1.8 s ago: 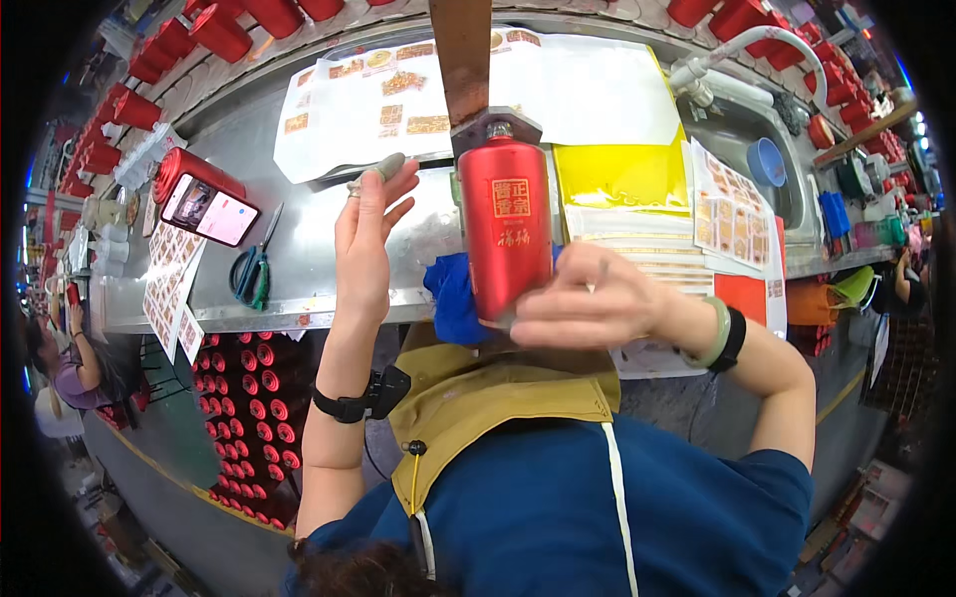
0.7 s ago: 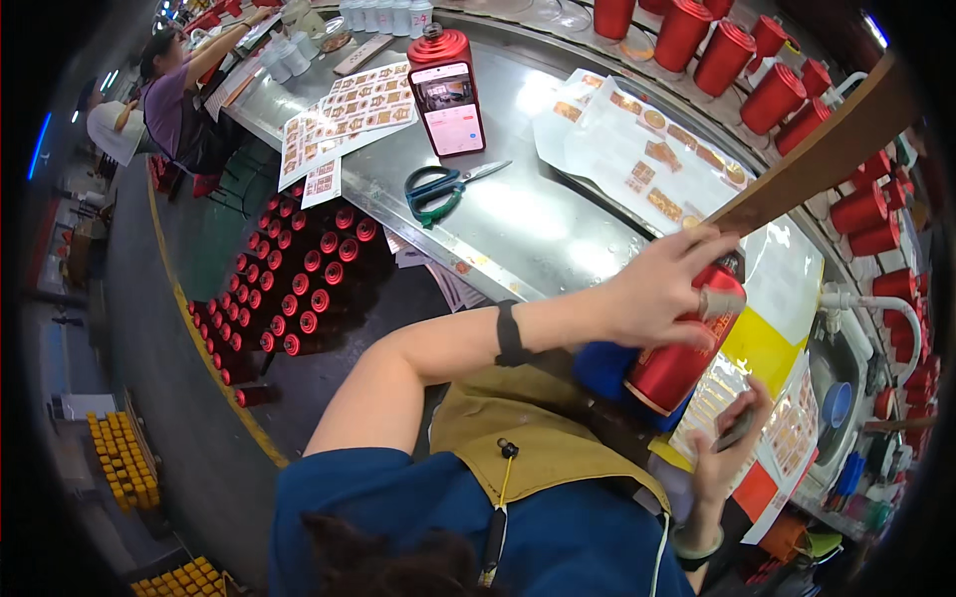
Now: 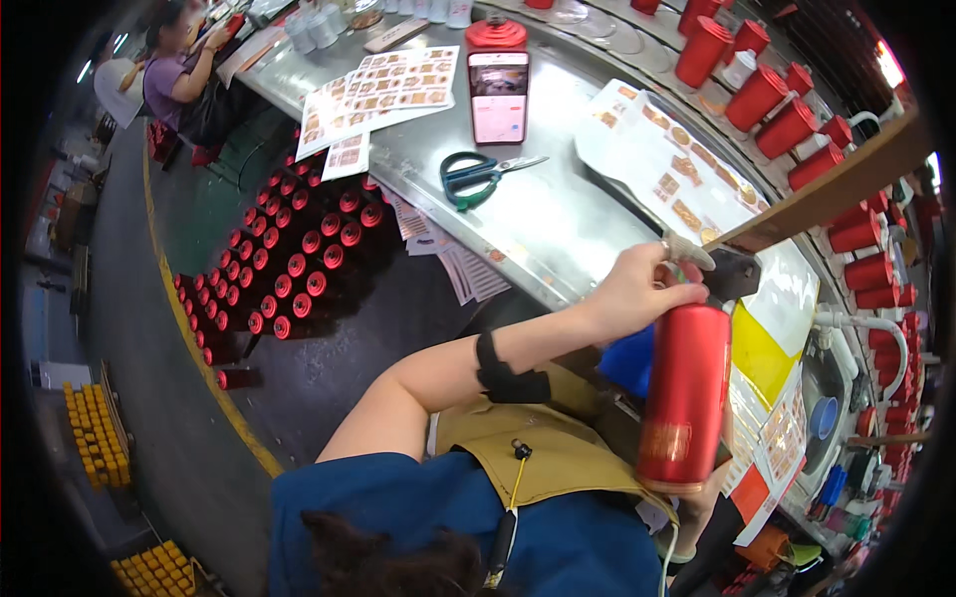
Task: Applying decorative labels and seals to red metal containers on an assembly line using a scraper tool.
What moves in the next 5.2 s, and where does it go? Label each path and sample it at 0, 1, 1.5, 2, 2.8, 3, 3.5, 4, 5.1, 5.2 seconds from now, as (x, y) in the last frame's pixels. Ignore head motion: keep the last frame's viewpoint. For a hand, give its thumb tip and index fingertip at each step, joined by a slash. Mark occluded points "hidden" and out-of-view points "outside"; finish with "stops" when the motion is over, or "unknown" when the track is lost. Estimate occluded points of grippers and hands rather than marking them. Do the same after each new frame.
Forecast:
red metal bottle: (686, 391) (377, 265) (431, 211) (414, 211) hidden hidden hidden hidden hidden hidden
red metal bottle: hidden hidden hidden hidden hidden hidden (658, 15) (675, 37) (595, 152) (593, 151)
red metal bottle: hidden hidden hidden hidden hidden hidden hidden hidden (848, 266) (847, 295)
dark flat scraper: hidden (571, 333) (567, 336) (559, 339) (620, 406) (678, 429) (733, 444) (845, 354) hidden hidden
left hand: (699, 282)/(701, 277) (379, 272)/(380, 263) (448, 220)/(444, 213) (425, 225)/(421, 215) (738, 506)/(796, 458) (765, 520)/(839, 466) (663, 94)/(617, 62) (697, 43)/(667, 6) (618, 185)/(579, 108) (622, 183)/(581, 108)
right hand: (661, 466)/(712, 382) (591, 272)/(570, 300) (580, 269)/(566, 293) (577, 272)/(555, 297) (648, 359)/(605, 339) (700, 381)/(685, 359) (751, 405)/(742, 390) (832, 332)/(840, 320) (855, 285)/(875, 275) (856, 322)/(879, 310)

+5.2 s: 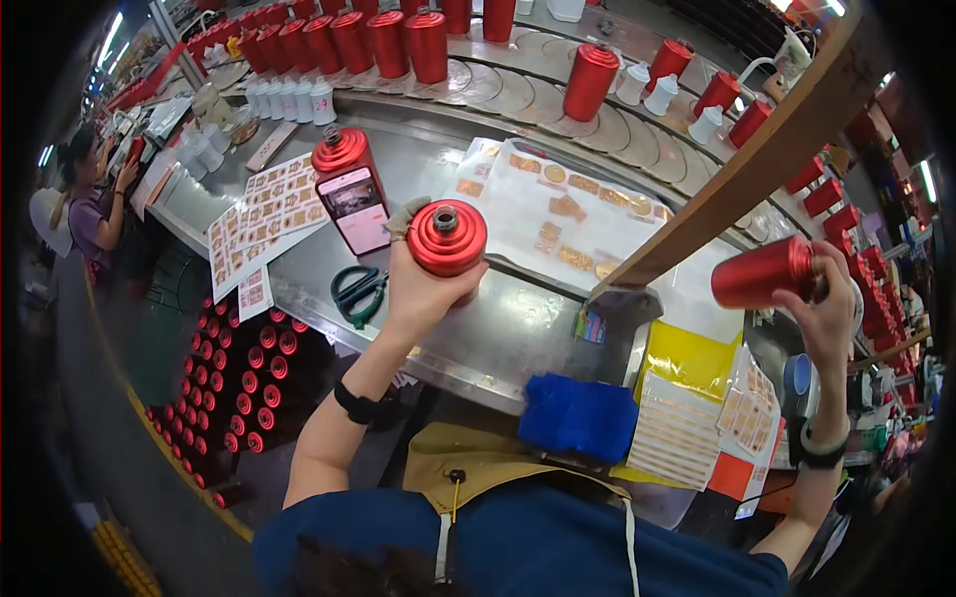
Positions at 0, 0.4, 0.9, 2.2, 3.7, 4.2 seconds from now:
red metal bottle: (765, 275) (645, 361) (595, 390) (614, 376) stops
dark flat scraper: hidden hidden hidden hidden (667, 468) (639, 459)
thin gold decal strip: hidden hidden hidden (666, 396) (618, 439) (592, 442)
left hand: (484, 265)/(427, 203) (484, 276)/(399, 226) (607, 422)/(600, 352) (582, 434)/(602, 364) (575, 433)/(587, 366) (576, 435)/(573, 371)
right hand: (783, 297)/(807, 275) (670, 410)/(724, 362) (676, 371)/(697, 332) (659, 393)/(669, 395) (630, 456)/(634, 454) (607, 449)/(611, 450)

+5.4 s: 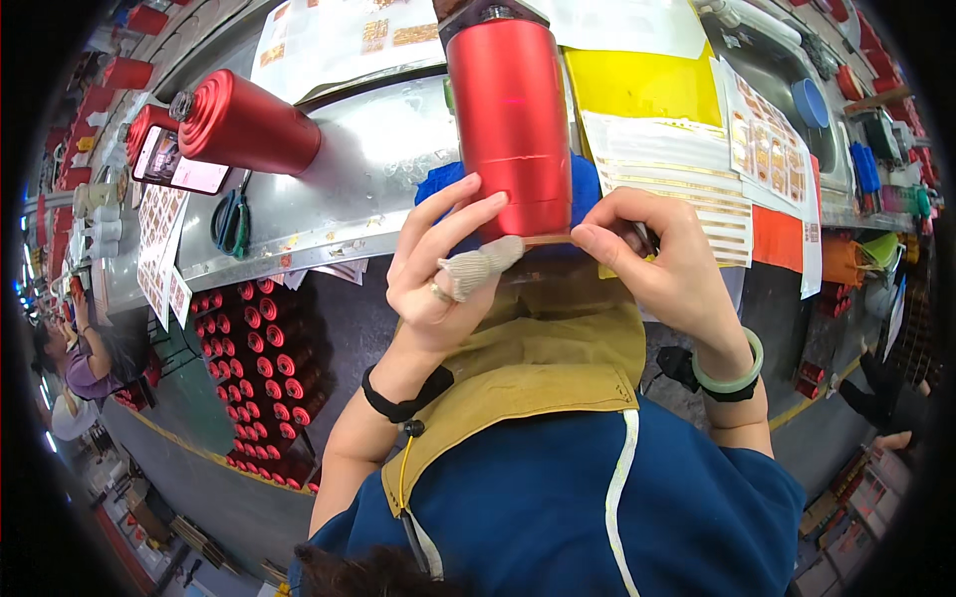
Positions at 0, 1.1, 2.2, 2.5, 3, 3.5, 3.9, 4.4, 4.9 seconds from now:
left hand: (515, 242)/(513, 237) (509, 236)/(490, 207) (517, 232)/(506, 208) (517, 231)/(522, 213) (521, 235)/(534, 221) (501, 234)/(482, 205) (503, 237)/(499, 213) (509, 230)/(492, 203) (515, 232)/(514, 206)

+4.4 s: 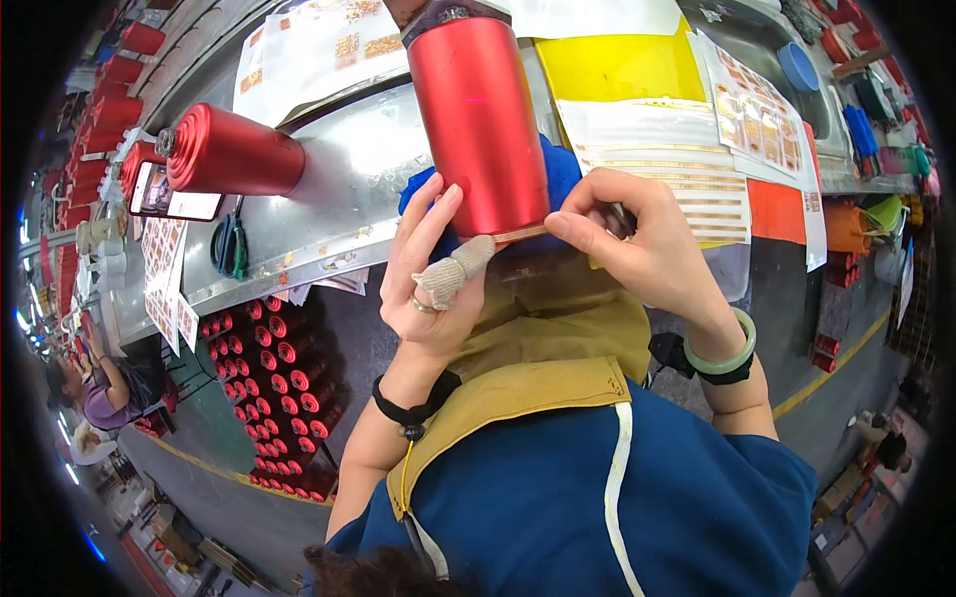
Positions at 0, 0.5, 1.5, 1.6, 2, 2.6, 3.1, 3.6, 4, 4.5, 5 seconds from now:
dark flat scraper: (618, 219) (616, 217) (602, 204) (603, 208) (597, 186) (545, 240) stops
thin gold decal strip: (517, 233) (521, 230) (522, 233) (524, 232) (506, 235) (502, 234) (491, 236) (505, 233) (509, 234) (501, 233) (488, 236)
left hand: (493, 228)/(471, 204) (499, 230)/(491, 204) (489, 227)/(469, 197) (491, 229)/(487, 206) (512, 234)/(545, 213) (484, 222)/(467, 151) (487, 223)/(434, 152) (493, 227)/(472, 152) (499, 219)/(479, 151) (500, 222)/(474, 150) (487, 222)/(422, 153)
right hand: (557, 225)/(571, 229) (554, 222)/(570, 225) (585, 205)/(580, 184) (588, 202)/(578, 185) (597, 190)/(600, 154) (576, 262)/(558, 248) (578, 255)/(558, 246) (578, 248)/(559, 241) stops

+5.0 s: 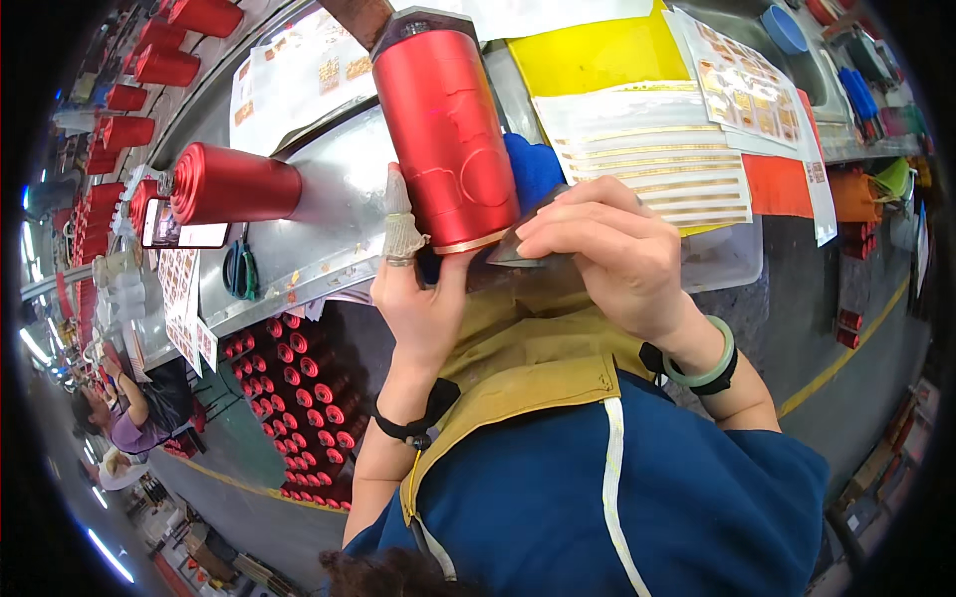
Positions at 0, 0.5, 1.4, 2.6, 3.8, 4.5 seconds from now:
dark flat scraper: (520, 240) (523, 241) (520, 247) hidden (714, 5) (487, 34)
thin gold decal strip: (472, 243) (478, 242) (475, 246) (494, 257) (496, 256) (486, 250)
gold Chinese character decal: hidden hidden hidden (711, 53) (645, 10) (458, 112)
left hand: (473, 229)/(399, 170) (482, 228)/(415, 169) (488, 237)/(405, 171) (502, 241)/(404, 155) (494, 241)/(413, 140) (471, 139)/(426, 96)
right hand: (562, 242)/(535, 243) (574, 248)/(543, 245) (572, 251)/(538, 250) (701, 38)/(699, 31) (662, 5)/outside (438, 73)/(426, 48)

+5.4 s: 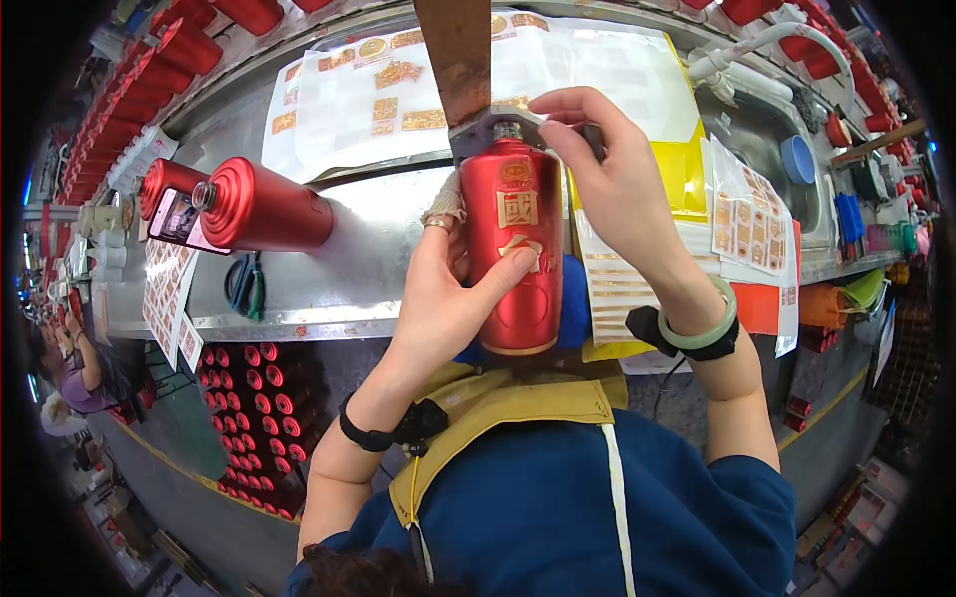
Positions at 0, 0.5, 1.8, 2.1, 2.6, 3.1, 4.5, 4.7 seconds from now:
dark flat scraper: (592, 142) (589, 208) (593, 210) (593, 214) (594, 216) (595, 218) (594, 233) (590, 216)
left hand: (530, 249)/(494, 195) (504, 210)/(463, 158) (468, 219)/(418, 162) (444, 188)/(389, 132) (422, 190)/(379, 128) (422, 154)/(375, 98) (530, 260)/(466, 168) (505, 211)/(454, 153)
right hand: (545, 131)/(537, 114) (524, 198)/(543, 160) (537, 193)/(545, 161) (540, 198)/(547, 161) (543, 198)/(548, 159) (547, 198)/(549, 161) (543, 224)/(553, 179) (530, 202)/(547, 166)

